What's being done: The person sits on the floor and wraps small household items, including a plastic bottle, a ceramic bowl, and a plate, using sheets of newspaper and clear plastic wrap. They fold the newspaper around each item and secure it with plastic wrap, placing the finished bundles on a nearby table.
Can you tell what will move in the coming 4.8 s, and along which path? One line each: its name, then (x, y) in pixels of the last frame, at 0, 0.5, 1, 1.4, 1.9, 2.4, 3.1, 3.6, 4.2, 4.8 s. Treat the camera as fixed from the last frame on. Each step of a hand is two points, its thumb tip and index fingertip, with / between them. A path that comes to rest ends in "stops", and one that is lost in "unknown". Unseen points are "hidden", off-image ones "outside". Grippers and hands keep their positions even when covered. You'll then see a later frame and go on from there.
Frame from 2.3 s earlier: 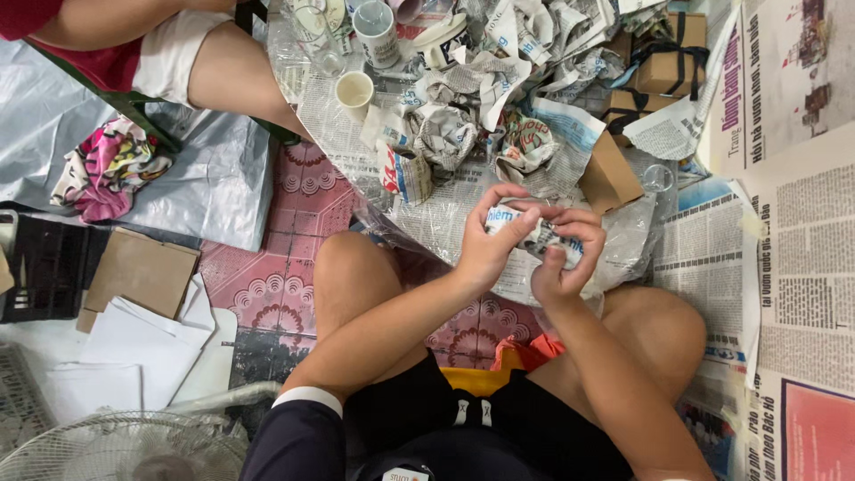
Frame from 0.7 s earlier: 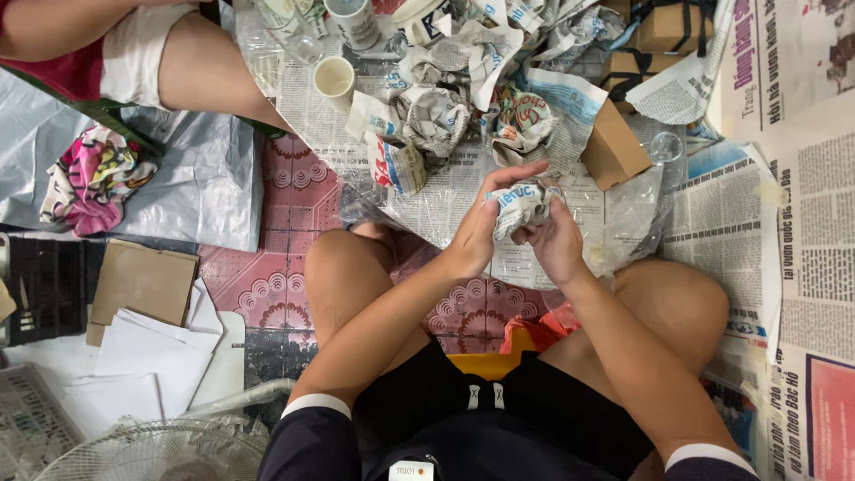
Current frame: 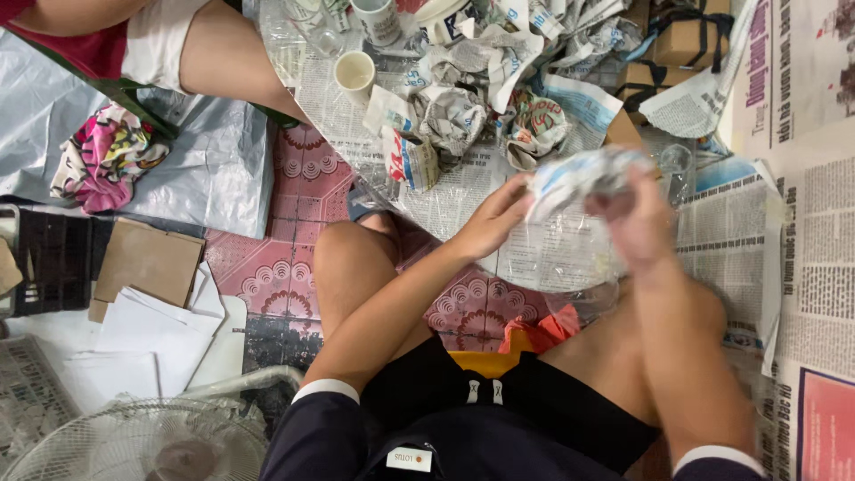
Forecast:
newspaper-wrapped bundle with blue lettering: (585, 183) outside outside stops
newspaper sheet with photo and bold headline: hidden hidden outside outside outside outside outside outside (542, 211) (518, 206)
left hand: (536, 207)/(547, 180) (510, 261)/(527, 260) (509, 271)/(515, 259) (519, 273)/(527, 259) (563, 265)/(568, 261) (569, 267)/(574, 263) (577, 264)/(585, 259) (579, 254)/(603, 239) (512, 208)/(513, 193) (484, 230)/(487, 214)
right hand: (636, 162)/(609, 159) (618, 2)/outside (562, 4)/outside (592, 14)/outside (767, 90)/(745, 92) (709, 106)/(690, 105) (649, 10)/(653, 9) outside (556, 207)/(555, 201) (529, 218)/(525, 211)

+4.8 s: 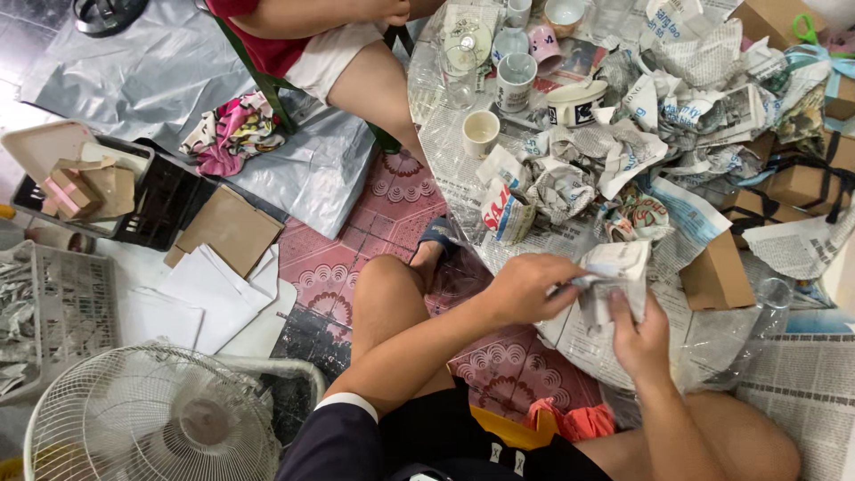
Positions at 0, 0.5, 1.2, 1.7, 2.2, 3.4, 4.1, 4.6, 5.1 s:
newspaper sheet with photo and bold headline: (615, 278) (575, 259) (611, 329) (622, 317) (686, 251) (582, 303) (575, 309) (571, 312) (569, 303)
left hand: (576, 290)/(584, 275) (511, 213)/(515, 196) (590, 326)/(613, 273) (602, 332)/(614, 306) (590, 307)/(594, 303) (568, 337)/(578, 296) (558, 309)/(555, 299) (608, 240)/(608, 241) (503, 135)/(497, 131)
right hand: (615, 293)/(610, 285) (627, 320)/(629, 306) (625, 324)/(636, 318) (650, 301)/(653, 319) (823, 318)/(823, 300) (579, 329)/(592, 295) (515, 363)/(536, 307) (526, 344)/(530, 303) (514, 351)/(529, 298)

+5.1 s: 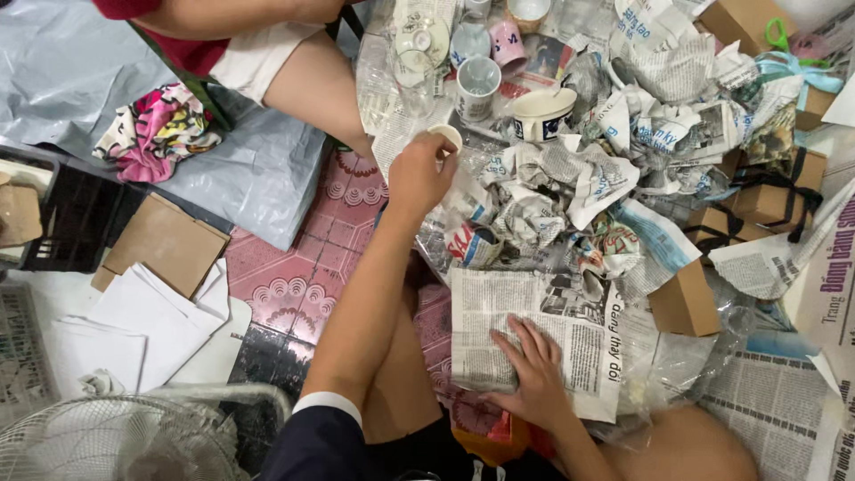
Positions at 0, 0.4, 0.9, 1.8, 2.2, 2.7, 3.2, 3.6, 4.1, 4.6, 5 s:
newspaper sheet with photo and bold headline: (537, 337) (536, 330) (539, 326) (532, 312) (527, 325) (520, 330) (515, 330) (504, 323) (502, 333) stops
small cream cup: (444, 140) (437, 128) (555, 314) (551, 318) (550, 330) (558, 328) (535, 310) (533, 309) (541, 318) (531, 305) (540, 317)
left hand: (456, 154)/(450, 149) (443, 145)/(441, 133) (540, 338)/(543, 327) (537, 341)/(536, 330) (543, 345)/(544, 336) (553, 317)/(567, 303) (530, 290)/(537, 287) (525, 290)/(538, 281) (518, 301)/(535, 285) (518, 300)/(530, 282) (530, 323)/(539, 298)
right hand: (482, 389)/(495, 330) (496, 354)/(495, 320) (528, 326)/(525, 308) (600, 295)/(634, 280) (564, 336)/(566, 329) (557, 340)/(567, 319) (595, 329)/(594, 330) (566, 323)/(574, 326) (538, 343)/(544, 312) (549, 342)/(537, 320) (543, 344)/(538, 320)

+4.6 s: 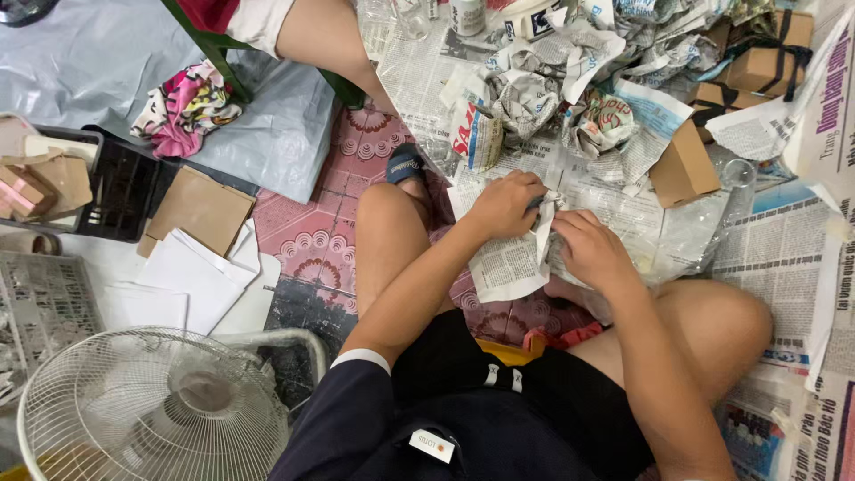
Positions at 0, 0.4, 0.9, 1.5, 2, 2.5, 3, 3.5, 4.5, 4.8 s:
newspaper sheet with photo and bold headline: (510, 240) (516, 238) (517, 232) (532, 213) (537, 230) (548, 226) (545, 223) (523, 222) (532, 217) (536, 216)
small cream cup: (545, 210) (553, 215) (554, 218) (553, 213) (557, 223) (567, 222) (551, 217) (545, 215) stops
left hand: (533, 212)/(542, 194) (546, 225)/(551, 199) (522, 299)/(503, 259) (530, 228)/(530, 219) (571, 223)/(564, 203) (531, 237)/(539, 226) (535, 234)/(541, 220) (513, 198)/(510, 193) (519, 206)/(497, 231) (526, 204)/(507, 226)
right hand: (566, 246)/(553, 225) (561, 249)/(553, 225) (555, 244)/(560, 224) (555, 240)/(558, 221) (562, 237)/(559, 217) (563, 222)/(569, 205) (554, 246)/(552, 216) (547, 242)/(539, 225) (548, 232)/(543, 223) (545, 233)/(541, 225)

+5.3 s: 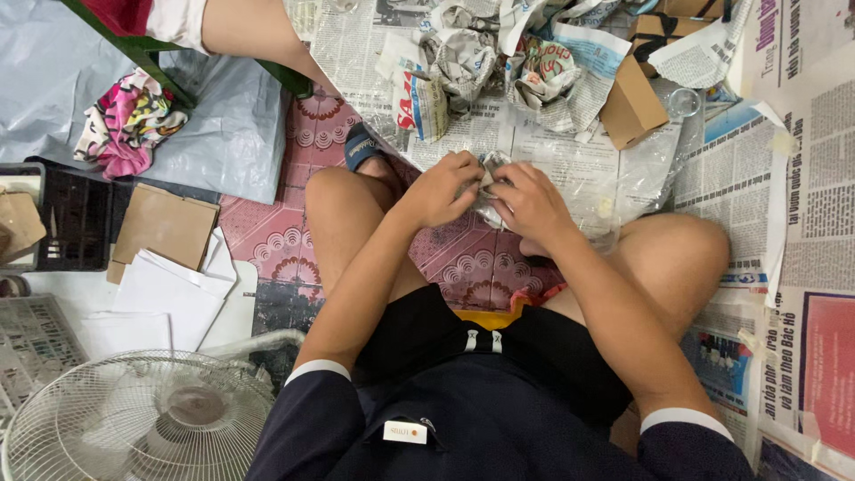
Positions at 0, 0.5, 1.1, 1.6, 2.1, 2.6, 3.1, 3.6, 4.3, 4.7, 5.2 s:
newspaper sheet with photo and bold headline: (489, 190) (498, 188) (498, 183) (496, 187) (472, 181) (352, 95) (388, 53) (405, 37) stops
small cream cup: (489, 187) (498, 186) (498, 181) (496, 187) (472, 181) (352, 95) (388, 53) (405, 37) stops
left hand: (474, 195)/(479, 179) (490, 217)/(489, 193) (490, 210)/(494, 153) (505, 231)/(516, 145) (482, 212)/(484, 152) (374, 102)/(341, 71) (415, 66)/(381, 34) (451, 73)/(448, 37) (572, 148)/(582, 136) (573, 154)/(600, 141) (567, 148)/(588, 137)
right hand: (495, 203)/(493, 191) (504, 210)/(498, 191) (505, 204)/(499, 190) (504, 215)/(497, 204) (521, 209)/(519, 175) (484, 229)/(474, 206) (481, 237)/(473, 204) (495, 233)/(488, 202) (639, 54)/(634, 38) outside outside

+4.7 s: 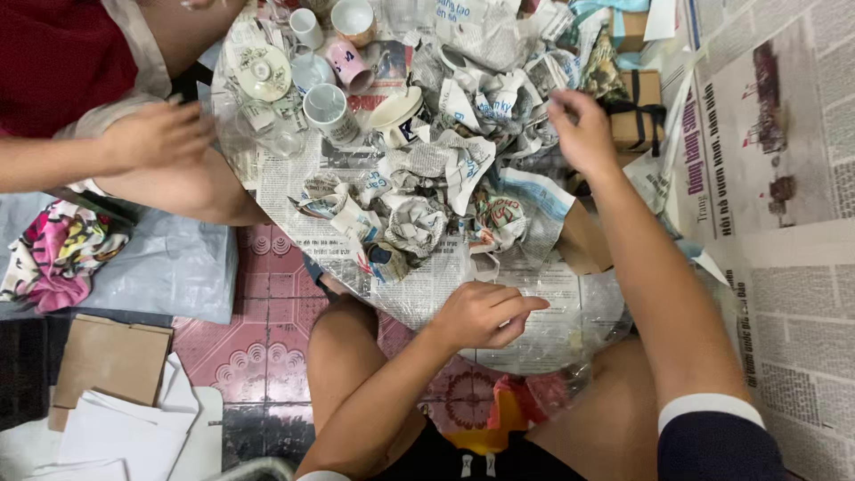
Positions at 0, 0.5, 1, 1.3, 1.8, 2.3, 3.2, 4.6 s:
crumpled newspaper sheet with dense text: (548, 77) (554, 63) (523, 252) (498, 307) (487, 249) (471, 278) (531, 309) (523, 250)
left hand: (517, 308)/(541, 303) (509, 304)/(529, 301) (497, 305)/(473, 254) (503, 334)/(481, 248) (430, 243)/(432, 254) (418, 252)/(428, 239) (521, 369)/(510, 289) (416, 246)/(428, 254)
right hand: (550, 105)/(554, 91) (567, 90)/(560, 77) (555, 248)/(562, 247) (495, 305)/(509, 281) (528, 275)/(545, 255) (510, 284)/(536, 241) (534, 282)/(533, 263) (662, 221)/(659, 226)

